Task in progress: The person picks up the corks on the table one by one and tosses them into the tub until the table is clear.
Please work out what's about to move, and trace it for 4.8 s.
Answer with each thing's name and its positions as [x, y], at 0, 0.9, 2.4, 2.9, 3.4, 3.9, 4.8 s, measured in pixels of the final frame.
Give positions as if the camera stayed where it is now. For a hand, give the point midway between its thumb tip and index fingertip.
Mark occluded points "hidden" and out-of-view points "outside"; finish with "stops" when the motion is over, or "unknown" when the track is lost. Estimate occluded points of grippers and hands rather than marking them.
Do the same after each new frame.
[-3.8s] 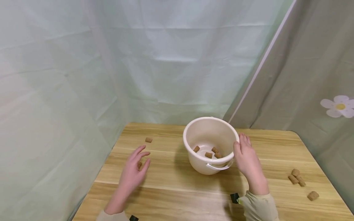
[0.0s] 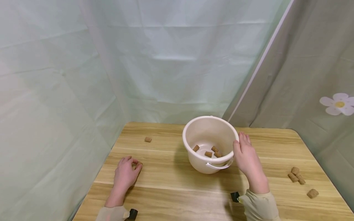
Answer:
small brown cork: [139, 164] [140, 162] [150, 160] [154, 158] [162, 154] [170, 152] [179, 148]
left hand: [133, 165] [134, 164] [144, 161] [148, 159] [158, 156] [165, 154] [174, 150]

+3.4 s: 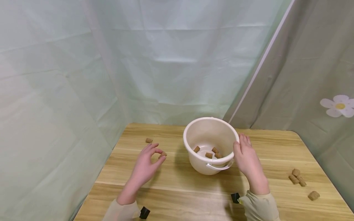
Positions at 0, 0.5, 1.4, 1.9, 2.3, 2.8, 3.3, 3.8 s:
small brown cork: [163, 155] [171, 152] [179, 149] [185, 144] [189, 143] [191, 141] [195, 141] [199, 141]
left hand: [158, 157] [166, 155] [174, 151] [179, 146] [184, 145] [187, 143] [191, 142] [195, 141]

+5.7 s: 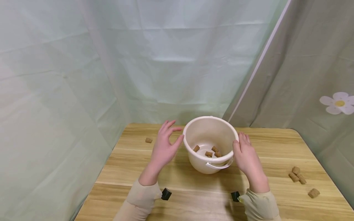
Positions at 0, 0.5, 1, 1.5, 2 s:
left hand: [176, 133] [155, 140] [143, 145] [141, 143] [143, 141]

